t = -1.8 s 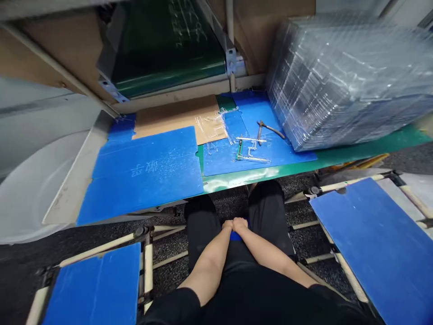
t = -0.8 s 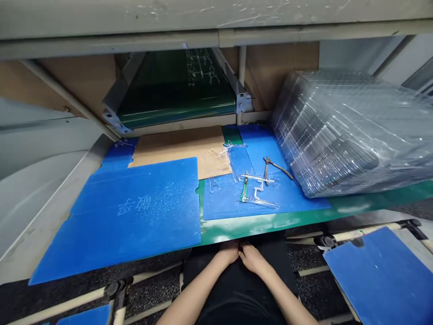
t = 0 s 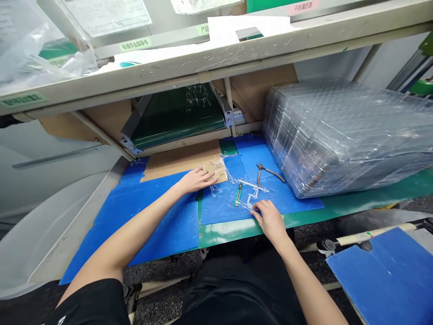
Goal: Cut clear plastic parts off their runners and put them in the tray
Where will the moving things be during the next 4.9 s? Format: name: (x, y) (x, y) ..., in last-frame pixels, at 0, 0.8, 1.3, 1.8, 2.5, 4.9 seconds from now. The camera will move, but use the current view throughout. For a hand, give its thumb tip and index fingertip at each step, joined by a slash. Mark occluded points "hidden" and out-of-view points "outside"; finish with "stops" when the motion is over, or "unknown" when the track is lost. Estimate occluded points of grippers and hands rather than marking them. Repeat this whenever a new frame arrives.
grey-handled cutting pliers: (265, 172) (265, 172) (265, 172) (265, 172) (265, 172) (248, 209)
clear plastic zigzag runner: (252, 196) (237, 160) (218, 151) (199, 155) (199, 155) (217, 209)
clear plastic runner with parts: (218, 171) (170, 184) (128, 185) (132, 185) (123, 192) (123, 192)
clear plastic strip: hidden (183, 183) (170, 188) (157, 189) (123, 197) hidden
left hand: (208, 181)/(218, 181) (153, 196)/(155, 191) (118, 190)/(119, 187) (108, 182)/(113, 185) (67, 184)/(67, 181) (203, 215)/(213, 199)
right hand: (253, 209)/(254, 209) (237, 174)/(240, 171) (215, 165)/(216, 159) (167, 187)/(173, 187) (102, 198)/(111, 197) (229, 211)/(237, 210)

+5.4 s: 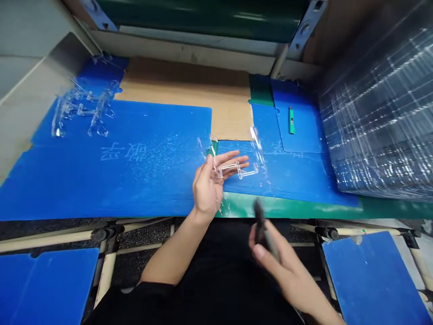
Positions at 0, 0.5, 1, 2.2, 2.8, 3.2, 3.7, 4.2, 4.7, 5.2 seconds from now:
grey-handled cutting pliers: (263, 231) (239, 215) (239, 216) (264, 226) (267, 231) (252, 221) (245, 221) (248, 221) (250, 219) (264, 198)
clear plastic zigzag runner: (238, 170) (249, 192) (250, 195) (256, 182) (251, 173) (256, 193) (255, 194) (258, 196) (262, 199) (267, 181)
long clear plastic part: (211, 170) (227, 189) (228, 191) (219, 141) (209, 156) stops
long clear plastic part: (260, 158) (274, 188) (275, 190) (272, 180) (284, 155) (238, 191) (234, 193) (240, 192) (245, 192) (266, 183)
left hand: (210, 153)/(238, 156) (221, 169)/(248, 177) (224, 170)/(250, 179) (240, 141)/(227, 142) (277, 152)/(272, 151) (244, 185)/(236, 196) (239, 186)/(231, 198) (241, 185)/(235, 198) (244, 187)/(238, 199) (265, 173)/(251, 183)
right hand: (256, 239)/(253, 235) (234, 234)/(235, 237) (234, 235)/(234, 240) (259, 249)/(261, 251) (257, 250)/(256, 252) (245, 238)/(246, 240) (239, 239)/(240, 242) (241, 237)/(243, 240) (245, 237)/(246, 241) (258, 211)/(261, 216)

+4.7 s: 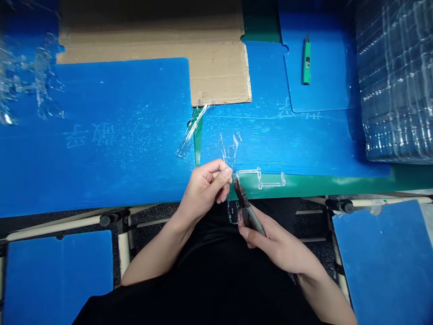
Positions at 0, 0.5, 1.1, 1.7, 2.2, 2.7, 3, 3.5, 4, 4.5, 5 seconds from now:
grey-handled cutting pliers: (245, 206) (258, 179) (284, 205) (311, 211) (343, 72) (328, 71) stops
green utility knife: (306, 60) (306, 60) (306, 60) (306, 60) (306, 60) (295, 75) (288, 84) (276, 98) (276, 110) (271, 199) (263, 212)
clear plastic zigzag runner: (260, 179) (268, 156) (276, 162) (251, 148) hidden hidden hidden hidden hidden hidden hidden
long clear plastic part: (231, 176) (260, 162) (272, 153) hidden hidden (244, 124) hidden (149, 255) hidden (222, 240) (207, 233)
left hand: (233, 168)/(228, 183) (264, 146)/(246, 161) (252, 130)/(241, 135) (241, 147)/(233, 148) unknown
right hand: (239, 227)/(240, 229) (253, 197)/(259, 201) (290, 228)/(273, 222) (299, 237)/(287, 231) (322, 75)/(342, 66) unknown

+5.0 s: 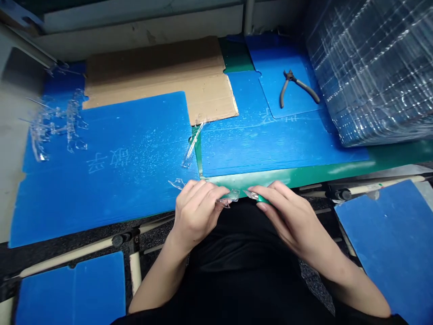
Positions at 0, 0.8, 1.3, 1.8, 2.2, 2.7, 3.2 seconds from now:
green utility knife: (260, 199) (259, 186) (253, 209) (251, 219) (252, 220) (249, 200) (262, 160)
long clear plastic part: (213, 194) (214, 201) (230, 213) (235, 220) (234, 219) (235, 224) (234, 186)
left hand: (228, 197)/(228, 195) (233, 209)/(232, 207) (225, 217)/(236, 219) (230, 223)/(239, 227) (232, 224)/(239, 229) (231, 223)/(237, 227) (232, 173)/(238, 178)
right hand: (263, 204)/(248, 190) (259, 192)/(250, 182) (257, 216)/(245, 205) (257, 226)/(240, 217) (255, 229)/(240, 225) (252, 207)/(243, 210) (260, 160)/(255, 164)

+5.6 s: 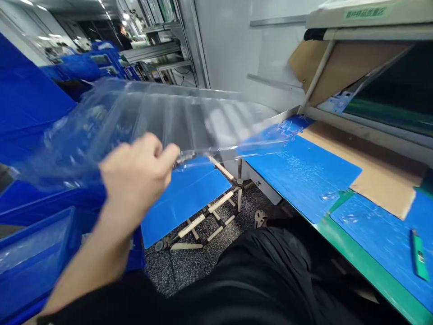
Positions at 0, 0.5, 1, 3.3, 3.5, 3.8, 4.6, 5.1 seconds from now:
clear ribbed plastic tray: (152, 126) (185, 196) (239, 178) stops
left hand: (171, 157)/(174, 161) (222, 202)/(216, 198) unknown

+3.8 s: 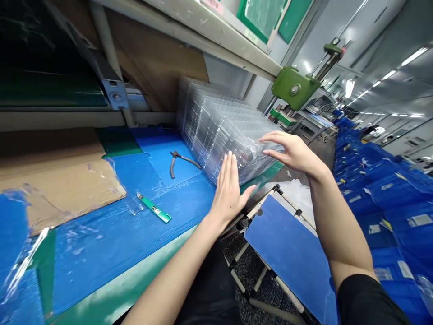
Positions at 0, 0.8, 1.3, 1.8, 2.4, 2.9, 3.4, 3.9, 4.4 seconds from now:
green utility knife: (155, 209) (155, 209) (155, 209) (155, 209) (155, 209) (155, 209) (158, 196) (173, 244) (171, 262)
long clear plastic part: (27, 262) (27, 262) (27, 262) (27, 262) (27, 262) (27, 262) (32, 250) (69, 294) (102, 320)
clear ribbed plastic tray: (237, 116) (264, 84) (291, 153) (336, 238) (298, 246) (269, 244) stops
left hand: (254, 187)/(237, 156) (240, 174)/(237, 150) (247, 176)/(257, 137) (295, 228)/(292, 228) (263, 251)/(263, 238) (203, 277)/(195, 284) (25, 261)/(12, 264) outside/(69, 296) outside/(103, 304)
right hand: (263, 153)/(258, 145) (297, 81)/(290, 81) (377, 208)/(364, 203) outside/(384, 315) (345, 323)/(329, 310) (228, 249)/(222, 244) (149, 202)/(156, 200) (163, 245)/(154, 246) (160, 275)/(146, 269)

